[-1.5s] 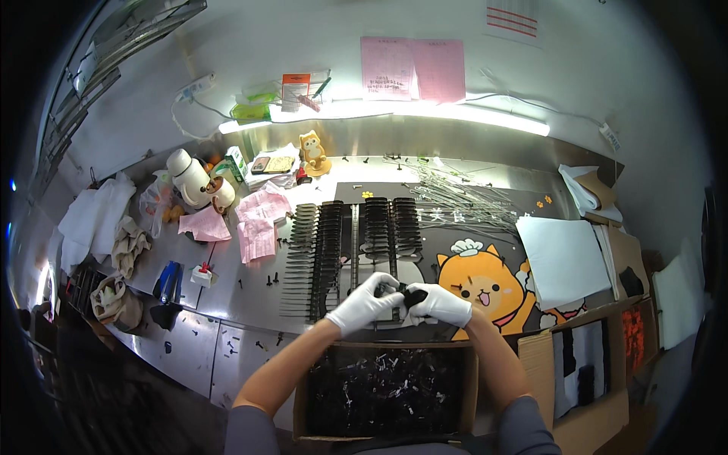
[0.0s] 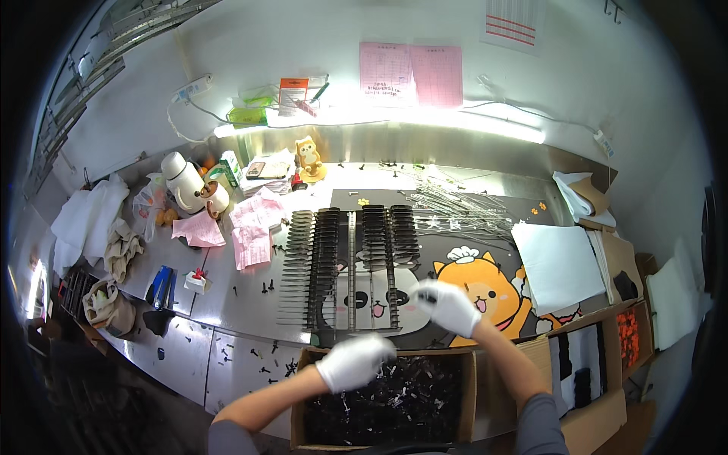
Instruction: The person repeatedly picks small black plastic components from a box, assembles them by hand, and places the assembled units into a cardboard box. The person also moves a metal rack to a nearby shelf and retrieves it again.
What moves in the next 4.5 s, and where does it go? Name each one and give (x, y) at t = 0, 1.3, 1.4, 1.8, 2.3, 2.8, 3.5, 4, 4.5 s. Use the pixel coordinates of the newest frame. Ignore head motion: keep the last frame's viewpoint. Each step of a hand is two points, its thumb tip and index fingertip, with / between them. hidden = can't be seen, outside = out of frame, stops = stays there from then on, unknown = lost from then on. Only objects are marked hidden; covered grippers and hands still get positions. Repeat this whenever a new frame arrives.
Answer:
stack of black plastic parts: (423, 296) (422, 266) (417, 274) (399, 363) (390, 393) (412, 388) (401, 385) (421, 383) (404, 221)
left hand: (379, 357)/(389, 351) (388, 263)/(387, 249) (390, 272)/(388, 261) (391, 366)/(386, 361) (390, 402)/(388, 389) (394, 384)/(392, 380) (394, 386)/(388, 387) (382, 389)/(390, 381) (367, 235)/(376, 233)
right hand: (415, 303)/(411, 296) (409, 261)/(404, 262) (410, 277)/(404, 268) (398, 376)/(393, 364) (395, 405)/(390, 396) (405, 396)/(396, 383) (396, 392)/(394, 384) (417, 387)/(411, 380) (409, 230)/(400, 229)

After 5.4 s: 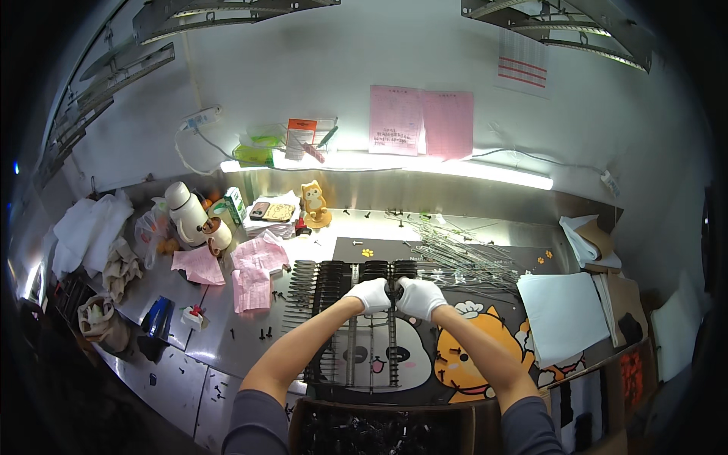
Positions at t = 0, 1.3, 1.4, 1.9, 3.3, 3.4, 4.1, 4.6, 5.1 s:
stack of black plastic parts: (398, 291) (411, 432) (401, 441) outside (587, 415) (589, 416) (588, 418) stops
left hand: (392, 301)/(385, 296) (401, 425)/(397, 422) (397, 430)/(396, 439) outside/(399, 445) (575, 422)/(573, 412) (578, 408)/(580, 400) (548, 422)/(549, 414) (469, 434)/(475, 421) (373, 317)/(372, 294)
right hand: (399, 298)/(402, 292) (404, 432)/(404, 419) (400, 433)/(405, 421) (419, 452)/(424, 436) (579, 414)/(579, 410) (584, 411)/(586, 404) (559, 433)/(568, 419) (558, 411)/(569, 403) (449, 347)/(454, 320)

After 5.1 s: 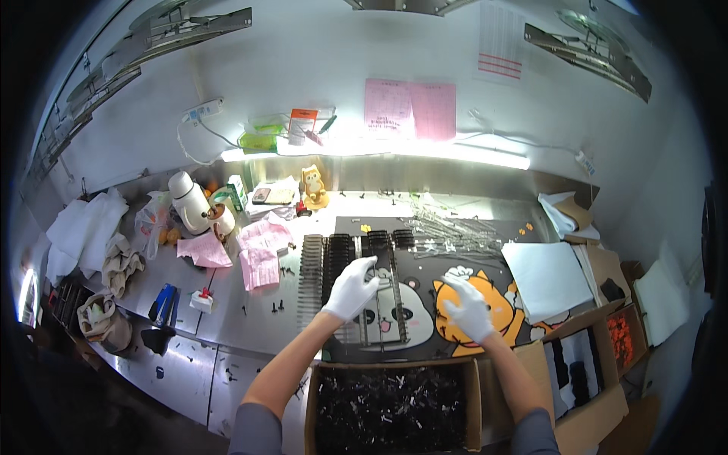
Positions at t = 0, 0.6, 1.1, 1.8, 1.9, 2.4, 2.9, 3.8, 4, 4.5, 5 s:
stack of black plastic parts: hidden (385, 250) (403, 245) (342, 318) (340, 311) (341, 327) (332, 329) (340, 328) (341, 322) (376, 346) (335, 283)
left hand: (375, 280)/(372, 259) (382, 258)/(380, 248) (375, 238)/(373, 235) (304, 325)/(314, 320) (305, 324)/(316, 320) (330, 338)/(328, 322) (320, 335)/(318, 324) (340, 339)/(333, 327) (342, 340)/(338, 330) (307, 317)/(300, 318) (320, 304)/(322, 297)
right hand: (445, 303)/(447, 278) (393, 259)/(395, 242) (395, 234)/(392, 238) (341, 317)/(337, 314) (340, 313)/(339, 310) (339, 337)/(343, 319) (339, 340)/(342, 327) (344, 332)/(342, 323) (345, 325)/(349, 324) (361, 334)/(361, 337) (331, 286)/(337, 283)

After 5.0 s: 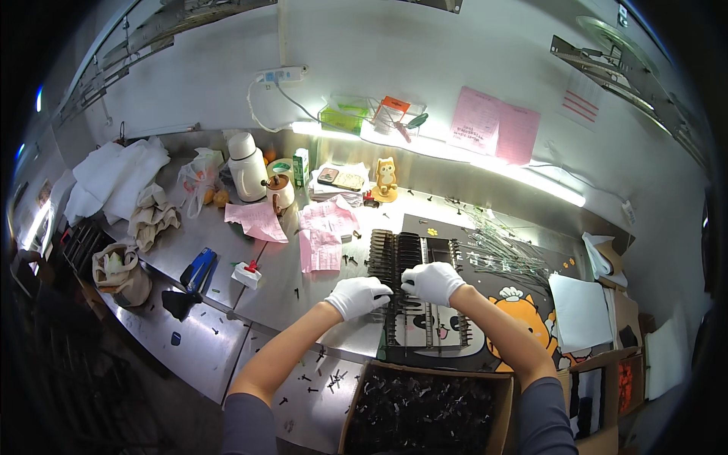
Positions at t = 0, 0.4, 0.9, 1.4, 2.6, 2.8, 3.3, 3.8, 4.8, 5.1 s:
stack of black plastic parts: (407, 284) (393, 304) (391, 309) (420, 314) (398, 285) (396, 291) (423, 291) (450, 379) (577, 399) (587, 405)
left hand: (387, 301)/(388, 296) (388, 317)/(389, 297) (391, 313)/(387, 298) (394, 313)/(396, 305) (390, 293)/(390, 280) (393, 298)/(387, 282) (383, 297)/(379, 287) (446, 365)/(457, 369) (586, 383)/(584, 379) (587, 379)/(589, 372)
right hand: (404, 286)/(408, 284) (401, 318)/(400, 300) (398, 317)/(401, 301) (410, 324)/(408, 315) (404, 292)/(406, 287) (396, 298)/(402, 283) (416, 299)/(407, 279) (461, 350)/(446, 351) (582, 397)/(574, 391) (587, 388)/(580, 390)

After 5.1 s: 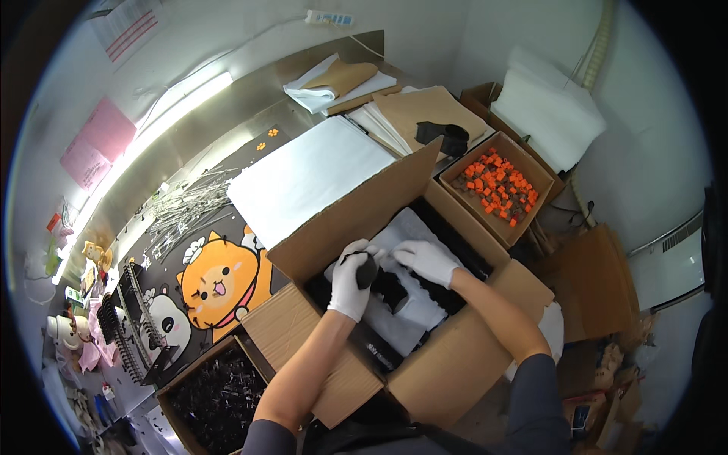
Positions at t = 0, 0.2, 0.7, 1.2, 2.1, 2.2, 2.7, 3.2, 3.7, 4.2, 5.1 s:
stack of black plastic parts: hidden hidden hidden hidden (128, 322) (121, 329) (110, 321) (96, 300) (113, 314) (104, 310) (106, 359)
left hand: (366, 256)/(367, 242) (403, 285)/(397, 261) (267, 341)/(273, 328) (151, 392)/(146, 385) (149, 315)/(145, 304) (143, 323)/(136, 313) (132, 317)/(133, 317) (106, 305)/(111, 303) (136, 311)/(131, 302) (120, 308)/(117, 300) (128, 341)/(135, 339)
right hand: (396, 255)/(394, 259) (403, 295)/(397, 296) (417, 310)/(423, 293) (210, 352)/(197, 336) (146, 313)/(141, 302) (143, 321)/(135, 307) (126, 312)/(131, 316) (111, 294)/(117, 289) (130, 306)/(128, 300) (122, 304)/(127, 304) (120, 342)/(113, 330)

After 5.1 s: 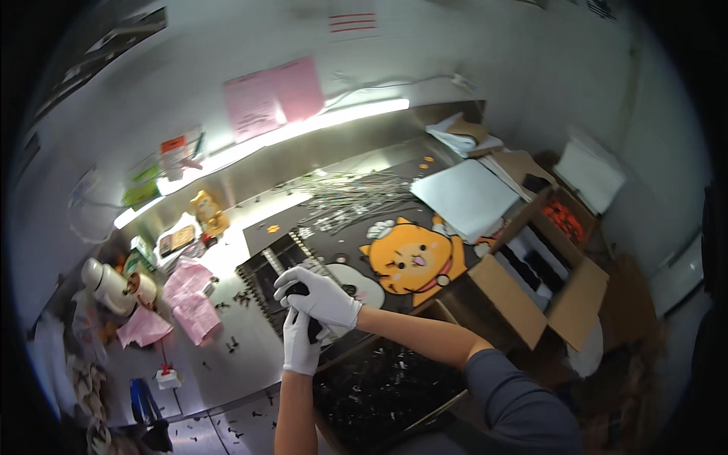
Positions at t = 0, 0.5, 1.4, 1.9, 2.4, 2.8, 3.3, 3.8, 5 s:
metal rack: (287, 282) (287, 282) (287, 282) (287, 282) (287, 282) (318, 305) (380, 349) (401, 388) (419, 418)
stack of black plastic parts: (303, 307) (528, 269) (542, 263) (527, 292) (540, 283) hidden hidden hidden hidden
thin metal rod: hidden hidden hidden hidden hidden hidden (454, 308) (519, 329) hidden
left hand: (298, 302)/(309, 300) (502, 286)/(510, 295) (535, 263)/(529, 257) (500, 296)/(498, 291) (397, 386)/(394, 374) (305, 420)/(307, 407) (379, 364)/(327, 326) (408, 391)/(388, 345) (424, 406)/(395, 377)
right hand: (289, 299)/(277, 284) (523, 272)/(517, 266) (529, 279)/(523, 284) (533, 299)/(534, 292) (381, 317)/(365, 298) (340, 317)/(328, 301) (462, 303)/(453, 294) (519, 249)/(517, 263) (353, 240)/(353, 232)

